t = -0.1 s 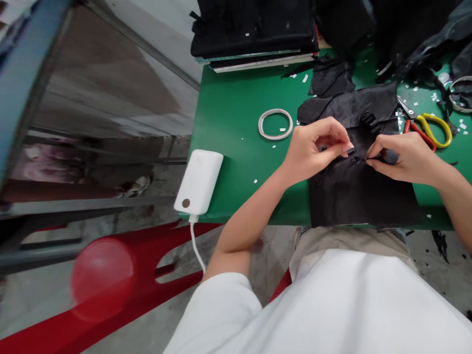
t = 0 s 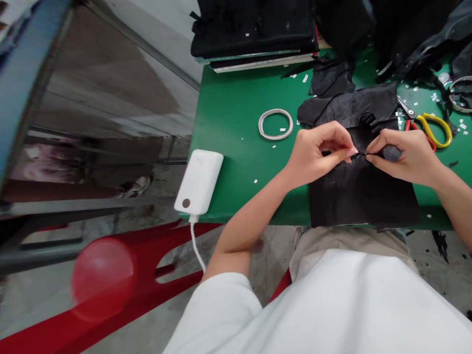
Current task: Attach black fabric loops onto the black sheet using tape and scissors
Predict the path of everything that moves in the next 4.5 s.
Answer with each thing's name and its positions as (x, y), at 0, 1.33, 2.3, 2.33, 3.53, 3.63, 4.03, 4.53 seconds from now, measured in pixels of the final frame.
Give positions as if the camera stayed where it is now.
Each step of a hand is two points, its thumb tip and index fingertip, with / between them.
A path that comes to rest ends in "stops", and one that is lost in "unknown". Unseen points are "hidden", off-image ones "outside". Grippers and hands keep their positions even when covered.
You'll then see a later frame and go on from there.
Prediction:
left hand: (356, 152)/(350, 151) (352, 152)/(349, 160) (356, 156)/(350, 168) (356, 156)/(350, 168) (351, 160)/(352, 160) (354, 160)/(353, 155) (355, 152)/(353, 152) (357, 156)/(357, 153)
right hand: (369, 158)/(372, 159) (355, 154)/(355, 153) (355, 158)/(355, 157) (355, 159)/(355, 158) (361, 167)/(368, 177) (362, 162)/(367, 167) (359, 158)/(367, 158) (355, 157)/(371, 159)

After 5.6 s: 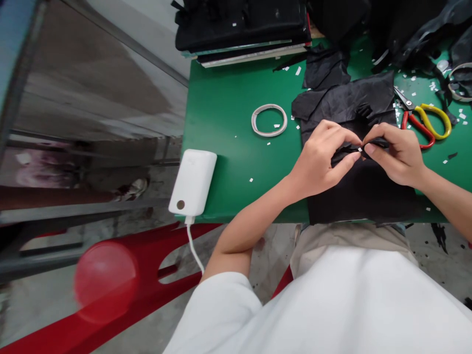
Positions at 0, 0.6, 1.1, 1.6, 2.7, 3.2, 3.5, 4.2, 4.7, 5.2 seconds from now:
left hand: (360, 154)/(359, 149) (359, 151)/(357, 149) (357, 151)/(355, 150) (359, 154)/(358, 152) (362, 157)/(360, 156) (364, 161)/(361, 161) (365, 161)/(363, 161) (364, 159)/(361, 159) (363, 158)/(361, 158) (360, 151)/(357, 152)
right hand: (363, 147)/(363, 153) (360, 154)/(363, 150) (364, 148)/(364, 154) (369, 151)/(361, 154) (369, 160)/(361, 161) (376, 162)/(361, 168) (370, 162)/(359, 162) (376, 161)/(368, 162) (361, 156)/(362, 154) (362, 153)/(362, 151)

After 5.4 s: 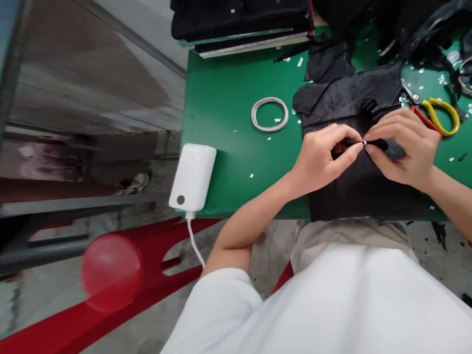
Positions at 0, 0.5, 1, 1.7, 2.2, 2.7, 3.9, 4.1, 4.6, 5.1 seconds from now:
bunch of black fabric loops: (366, 144) (362, 145) (363, 148) (365, 151) (367, 144) (365, 137) (364, 136) (365, 140) (364, 134) (386, 144)
left hand: (362, 146)/(359, 148) (358, 147)/(356, 153) (360, 150)/(359, 154) (360, 152)/(360, 156) (361, 147)/(364, 146) (364, 139)/(352, 143) (361, 138)/(357, 138) (360, 140)/(356, 142) (361, 139)/(361, 139) (373, 144)/(375, 148)
right hand: (366, 145)/(366, 145) (365, 148)/(363, 151) (368, 149)/(365, 156) (368, 145)/(368, 155) (410, 119)/(401, 119) unknown

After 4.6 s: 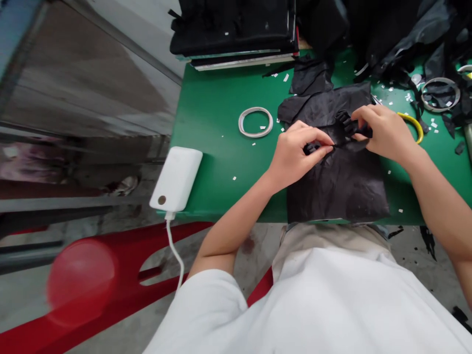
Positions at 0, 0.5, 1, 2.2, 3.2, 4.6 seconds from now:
scissors with red and yellow handles: (400, 116) (400, 116) (400, 116) (400, 116) (400, 116) (389, 125)
bunch of black fabric loops: (337, 144) (356, 153) (348, 124) (348, 120) (349, 120) (348, 125)
left hand: (331, 147)/(332, 147) (345, 152)/(349, 156) (340, 131)/(347, 131) (340, 126)/(340, 123) (342, 126)/(339, 126) (263, 122)/(266, 129)
right hand: (358, 135)/(351, 121) (349, 122)/(347, 120) (349, 116)/(347, 120) (351, 121)/(353, 120) (356, 124)/(355, 122) (383, 108)/(391, 115)

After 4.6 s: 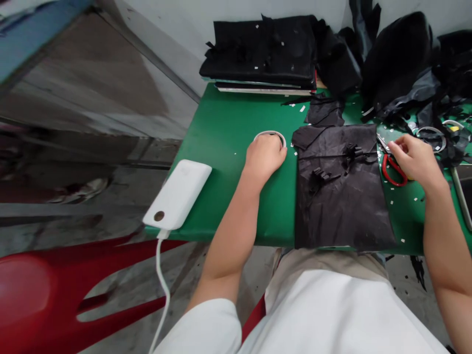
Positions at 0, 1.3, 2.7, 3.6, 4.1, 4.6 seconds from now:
scissors with red and yellow handles: (391, 159) (393, 149) (400, 133) (404, 112) (389, 112) (401, 116)
thin white tape roll: (270, 144) (264, 125) stops
black fabric scrap: (325, 112) (325, 112) hidden (344, 130) (338, 149) (345, 146)
left hand: (281, 147)/(281, 153) (279, 129)/(279, 131) unknown
right hand: (387, 147)/(393, 152) (393, 158)/(402, 157) (391, 143)/(401, 151) (366, 128)/(383, 137) (358, 129)/(375, 138) (368, 123)/(384, 137)

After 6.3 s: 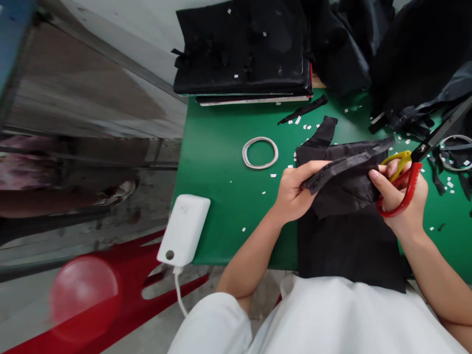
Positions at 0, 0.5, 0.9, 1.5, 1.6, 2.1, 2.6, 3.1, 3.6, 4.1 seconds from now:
scissors with red and yellow handles: (412, 161) (410, 156) (412, 156) (410, 160) (409, 160) (399, 166) (404, 160) (404, 158) (398, 160) (415, 161)
left hand: (327, 174)/(338, 168) (314, 185)/(342, 198) (317, 183)/(336, 196) (315, 178)/(340, 163) (312, 172)/(337, 155) (342, 178)/(339, 178) (335, 171)/(335, 169) (333, 170)/(336, 169) (337, 174)/(340, 172) (344, 182)/(336, 172)
right hand: (370, 172)/(387, 179) (371, 173)/(386, 178) (397, 160)/(387, 175) (373, 168)/(389, 179) (372, 169)/(387, 178) (364, 174)/(379, 180) (365, 174)/(386, 178) (368, 174)/(386, 180) (356, 179)/(381, 178) (368, 170)/(394, 177)

